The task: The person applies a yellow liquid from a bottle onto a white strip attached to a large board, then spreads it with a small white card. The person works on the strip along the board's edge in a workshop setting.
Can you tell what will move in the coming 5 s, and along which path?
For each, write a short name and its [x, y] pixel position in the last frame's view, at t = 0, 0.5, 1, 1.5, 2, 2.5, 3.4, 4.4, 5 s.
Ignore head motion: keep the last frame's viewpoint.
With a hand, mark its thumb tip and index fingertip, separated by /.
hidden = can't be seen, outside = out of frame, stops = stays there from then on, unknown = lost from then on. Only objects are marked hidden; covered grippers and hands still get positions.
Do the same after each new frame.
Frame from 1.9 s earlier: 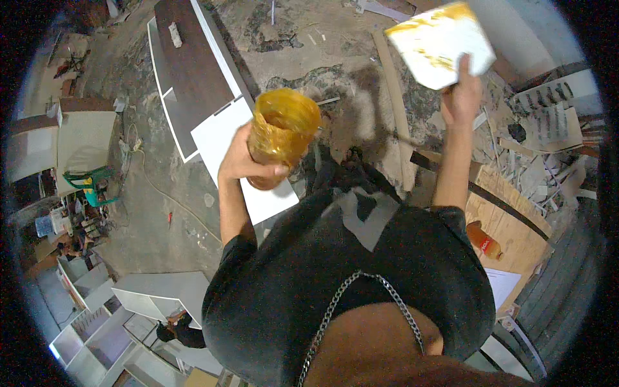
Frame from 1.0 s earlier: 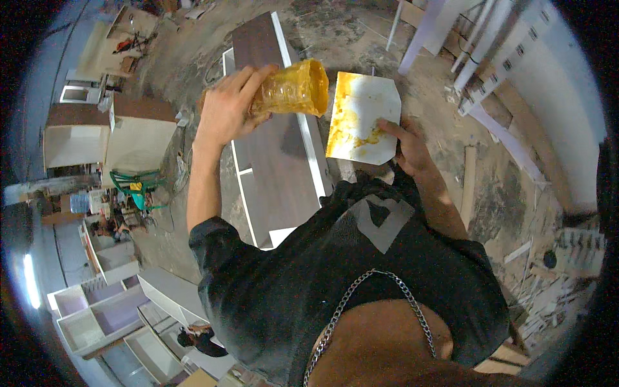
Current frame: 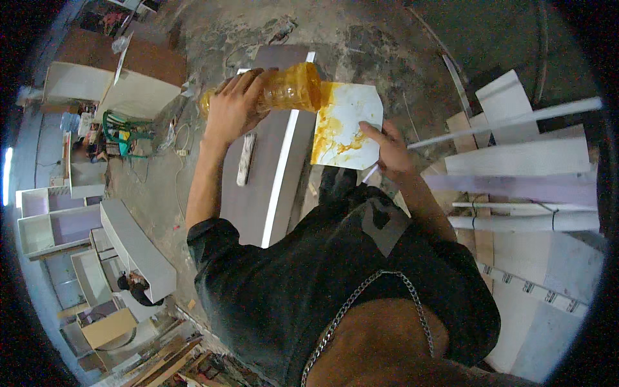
cut plastic bottle of yellow glue: [271, 92] [279, 98] [273, 120] [279, 77] [288, 115] [287, 128] [321, 161] [320, 206] [221, 264]
white glue-stained spreader card: [347, 126] [349, 125] [363, 113] [385, 91] [383, 90] [372, 97] [360, 82] [325, 93] [284, 215]
left hand: [267, 106]/[272, 69] [276, 115]/[276, 78] [285, 141]/[245, 109] [286, 110]/[234, 53] [291, 138]/[263, 83] [280, 148]/[267, 89] [332, 178]/[295, 156] [338, 217]/[292, 211] [250, 274]/[204, 272]
right hand: [361, 125]/[356, 119] [364, 127]/[361, 120] [384, 104]/[369, 94] [407, 77]/[381, 65] [403, 75]/[375, 63] [391, 85]/[369, 76] [378, 71]/[360, 65] [341, 86]/[329, 84] [290, 205]/[284, 204]

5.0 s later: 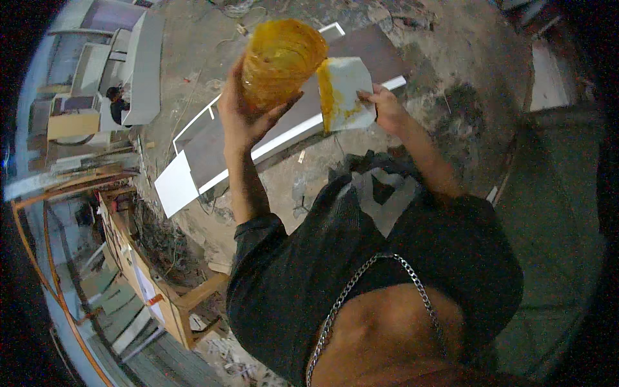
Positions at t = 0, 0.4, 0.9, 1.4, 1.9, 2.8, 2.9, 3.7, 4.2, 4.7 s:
cut plastic bottle of yellow glue: [279, 66] [301, 139] [351, 184] [355, 181] [350, 184] [324, 203] [319, 206] hidden hidden hidden
white glue-stained spreader card: [345, 94] [411, 74] [396, 89] [400, 93] [383, 104] [326, 131] [318, 135] [275, 172] [394, 132] [407, 94]
left hand: [295, 99]/[251, 60] [317, 155]/[287, 133] [371, 184]/[352, 182] [369, 176]/[351, 177] [363, 178]/[346, 179] [332, 194]/[321, 198] [328, 197]/[318, 200] unknown
right hand: [361, 90]/[352, 86] [421, 80]/[416, 73] [412, 92]/[403, 86] [412, 100]/[401, 93] [391, 114]/[381, 106] [332, 145]/[320, 135] [325, 150]/[312, 140] [279, 179]/[271, 173] [399, 136]/[395, 130] [422, 101]/[406, 92]

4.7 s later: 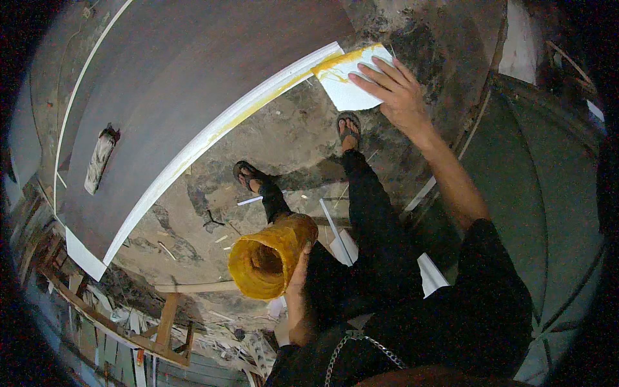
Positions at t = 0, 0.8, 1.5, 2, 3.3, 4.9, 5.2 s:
white glue-stained spreader card: [354, 77] [363, 72] [349, 73] [350, 82] [320, 94] [286, 113] [290, 121]
right hand: [385, 91]/[354, 76] [393, 83]/[363, 72] [378, 82]/[348, 74] [373, 96]/[347, 86] [341, 105]/[317, 97] [309, 121]/[280, 115] [314, 129]/[283, 123]

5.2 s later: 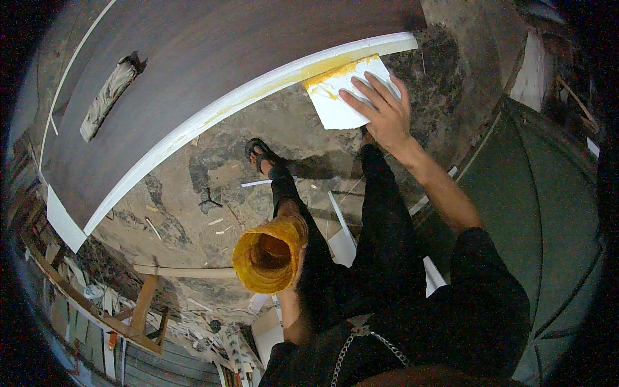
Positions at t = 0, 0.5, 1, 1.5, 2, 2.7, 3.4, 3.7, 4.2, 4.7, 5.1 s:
white glue-stained spreader card: [348, 92] [348, 81] [337, 120] [310, 99] [307, 96] [307, 97] [311, 103] [304, 141] [268, 116] [272, 121] [275, 113]
right hand: [369, 106]/[344, 91] [374, 95]/[344, 80] [364, 134]/[333, 120] [339, 112]/[303, 101] [337, 109]/[302, 98] [334, 111]/[300, 99] [338, 120]/[306, 105] [325, 156]/[299, 142] [293, 126]/[260, 119] [298, 133]/[265, 123] [299, 126]/[266, 113]

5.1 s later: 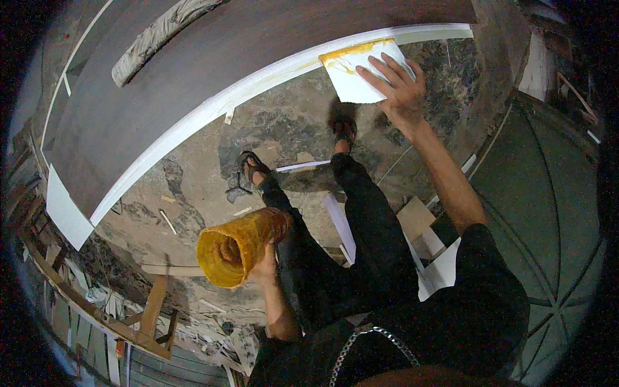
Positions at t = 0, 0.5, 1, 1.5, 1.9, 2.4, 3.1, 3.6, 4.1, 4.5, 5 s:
cut plastic bottle of yellow glue: hidden hidden [244, 244] [232, 248] [231, 249] [231, 249] [231, 251] [222, 251] [212, 259] stops
white glue-stained spreader card: [365, 71] [366, 72] [368, 68] [338, 95] [329, 81] [330, 84] [329, 80] [331, 121] [292, 99] [291, 104] [291, 98]
right hand: [384, 87]/[359, 69] [386, 88]/[361, 71] [393, 83]/[365, 64] [369, 112]/[337, 96] [356, 92]/[324, 82] [358, 97]/[325, 84] [360, 95]/[326, 78] [356, 129]/[325, 115] [322, 110]/[288, 99] [318, 113]/[286, 103] [317, 108]/[285, 97]

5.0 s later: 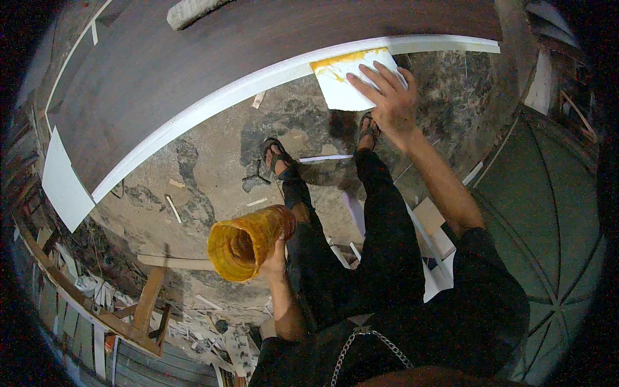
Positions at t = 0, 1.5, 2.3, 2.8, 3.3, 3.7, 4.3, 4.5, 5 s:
cut plastic bottle of yellow glue: [249, 244] [226, 249] [223, 249] [218, 248] [202, 246] [197, 248] [188, 254] stops
white glue-stained spreader card: [355, 78] [317, 90] [322, 90] [322, 89] [312, 136] [283, 108] [279, 114] [279, 104] [287, 108]
left hand: [275, 234]/[251, 227] [254, 237]/[214, 238] [249, 237]/[212, 237] [242, 236]/[207, 237] [226, 236]/[192, 236] [220, 238]/[191, 241] [205, 245]/[177, 246] [207, 245]/[177, 246] [211, 242]/[186, 238]
right hand: [376, 92]/[351, 76] [339, 103]/[311, 90] [343, 109]/[314, 88] [343, 108]/[315, 85] [341, 154]/[310, 134] [309, 122]/[277, 109] [295, 128]/[271, 111] [295, 121]/[272, 104] [308, 126]/[279, 109]

